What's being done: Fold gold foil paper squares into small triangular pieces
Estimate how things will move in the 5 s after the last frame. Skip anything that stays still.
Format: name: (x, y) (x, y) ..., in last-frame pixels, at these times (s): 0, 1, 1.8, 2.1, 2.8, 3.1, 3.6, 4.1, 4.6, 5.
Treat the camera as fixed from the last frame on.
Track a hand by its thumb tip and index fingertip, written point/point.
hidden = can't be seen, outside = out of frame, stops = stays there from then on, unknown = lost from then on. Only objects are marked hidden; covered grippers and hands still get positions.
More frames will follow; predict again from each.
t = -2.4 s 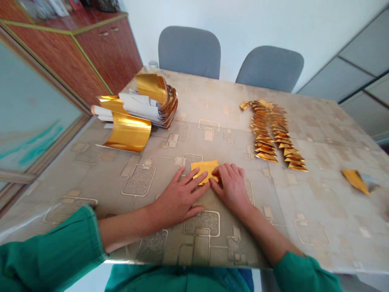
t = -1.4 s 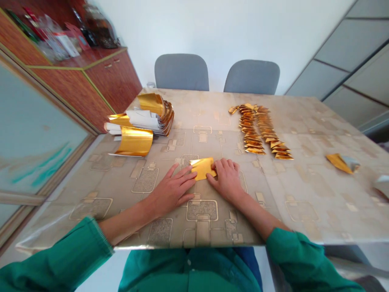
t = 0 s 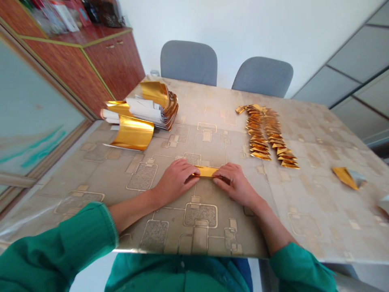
left hand: (198, 178)/(198, 176) (206, 204)/(208, 178) (207, 205)/(208, 178) (206, 203)/(207, 178) (194, 200)/(198, 179) (193, 199)/(197, 180) (193, 198)/(197, 180) (186, 191)/(192, 178) (191, 190)/(197, 181) (198, 174)/(202, 163)
right hand: (213, 178)/(212, 180) (212, 170)/(217, 175) (213, 168)/(218, 172) (213, 174)/(211, 173) (213, 185)/(210, 180) (212, 185)/(210, 182) (215, 187)/(213, 183) (216, 186)/(217, 185) (212, 174)/(217, 177) (212, 173)/(214, 172)

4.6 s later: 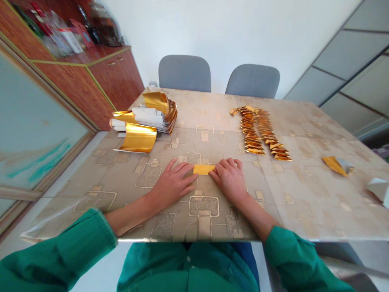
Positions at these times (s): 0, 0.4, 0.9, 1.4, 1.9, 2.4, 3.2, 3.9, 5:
left hand: (194, 186)/(199, 177) (199, 170)/(203, 160) (200, 174)/(200, 171) (202, 177)/(202, 176) (198, 174)/(198, 176) (199, 173)/(198, 173) (198, 171)/(195, 172) (202, 173)/(205, 172) (203, 181)/(207, 175)
right hand: (212, 170)/(217, 173) (212, 169)/(214, 169) (213, 168)/(215, 173) (210, 178)/(213, 176) (211, 177)/(212, 175) (211, 171)/(214, 174) (210, 167)/(217, 173) (209, 167)/(218, 172) (211, 169)/(213, 170)

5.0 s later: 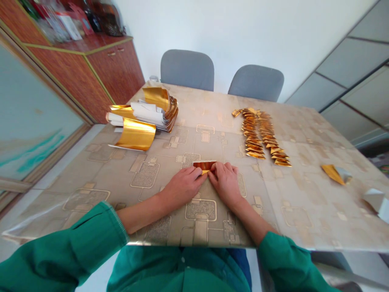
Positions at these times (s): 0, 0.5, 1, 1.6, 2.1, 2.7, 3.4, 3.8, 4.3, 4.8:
small gold foil paper square: (205, 168) (204, 168) (204, 167) (205, 167) (207, 168) (207, 170) (206, 172) (207, 172) (208, 174) (208, 175)
left hand: (201, 183)/(205, 177) (194, 187)/(197, 178) (195, 187)/(198, 177) (193, 183)/(198, 178) (197, 176)/(198, 172) (197, 182)/(199, 179) (199, 182)/(197, 180) (198, 179)/(194, 170) (197, 181)/(199, 176) (197, 182)/(200, 178)
right hand: (210, 171)/(212, 172) (212, 171)/(211, 171) (216, 167)/(214, 168) (219, 171)/(216, 169) (223, 173)/(217, 173) (220, 168)/(216, 169) (216, 170)/(216, 172) (220, 180)/(217, 179) (214, 181)/(209, 177) (211, 182)/(207, 180)

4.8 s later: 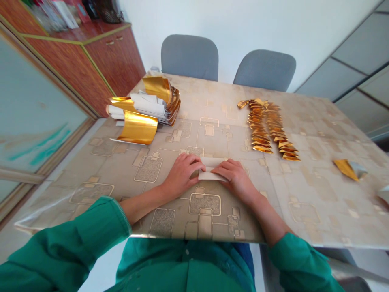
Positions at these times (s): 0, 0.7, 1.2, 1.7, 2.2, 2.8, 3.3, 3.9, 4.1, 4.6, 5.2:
small gold foil paper square: (211, 170) (213, 174) (213, 174) (214, 173) (213, 174) (212, 177) (214, 177) (216, 173) (212, 166) stops
left hand: (201, 176)/(204, 172) (204, 184)/(210, 180) (200, 183)/(205, 179) (201, 180)/(205, 180) (202, 181)/(205, 180) (201, 183)/(206, 180) (202, 182)/(210, 175) (209, 197)/(215, 185) (212, 192)/(217, 180) (212, 178)/(212, 178) (206, 172)/(211, 166)
right hand: (215, 176)/(211, 174) (227, 181)/(213, 173) (238, 182)/(224, 175) (221, 164)/(216, 156) (215, 164)/(214, 163) (213, 172)/(212, 171) (221, 179)/(220, 170) (220, 166)/(214, 162) (224, 170)/(214, 167) (218, 172)/(214, 169) (215, 175)/(215, 168)

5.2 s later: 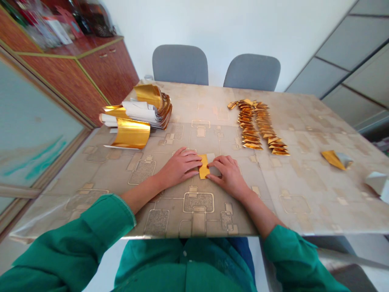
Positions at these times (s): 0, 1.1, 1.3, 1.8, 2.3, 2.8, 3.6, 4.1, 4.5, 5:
left hand: (199, 172)/(203, 166) (201, 168)/(203, 170) (202, 170)/(204, 170) (206, 169)/(203, 169) (205, 169)/(201, 169) (204, 169)/(200, 168) (202, 167)/(203, 167) (198, 175)/(205, 173) (199, 178)/(206, 174) (205, 175)/(207, 175)
right hand: (208, 174)/(208, 167) (206, 180)/(209, 175) (209, 175)/(211, 177) (210, 174)/(212, 176) (210, 172)/(214, 175) (210, 173)/(210, 172) (210, 173)/(209, 170) stops

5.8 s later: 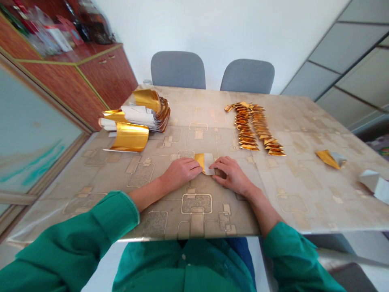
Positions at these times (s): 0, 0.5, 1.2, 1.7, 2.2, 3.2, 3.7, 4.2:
left hand: (199, 170)/(199, 171) (197, 178)/(200, 175) (198, 180)/(200, 178) (197, 186)/(203, 180) (198, 188)/(206, 180) (198, 187)/(204, 181) (198, 185)/(202, 180) (196, 175)/(197, 176)
right hand: (214, 176)/(210, 170) (208, 183)/(206, 174) (211, 178)/(207, 177) (208, 173)/(211, 176) (207, 172)/(211, 175) (209, 172)/(212, 170) (213, 171)/(209, 169) (209, 173)/(205, 172)

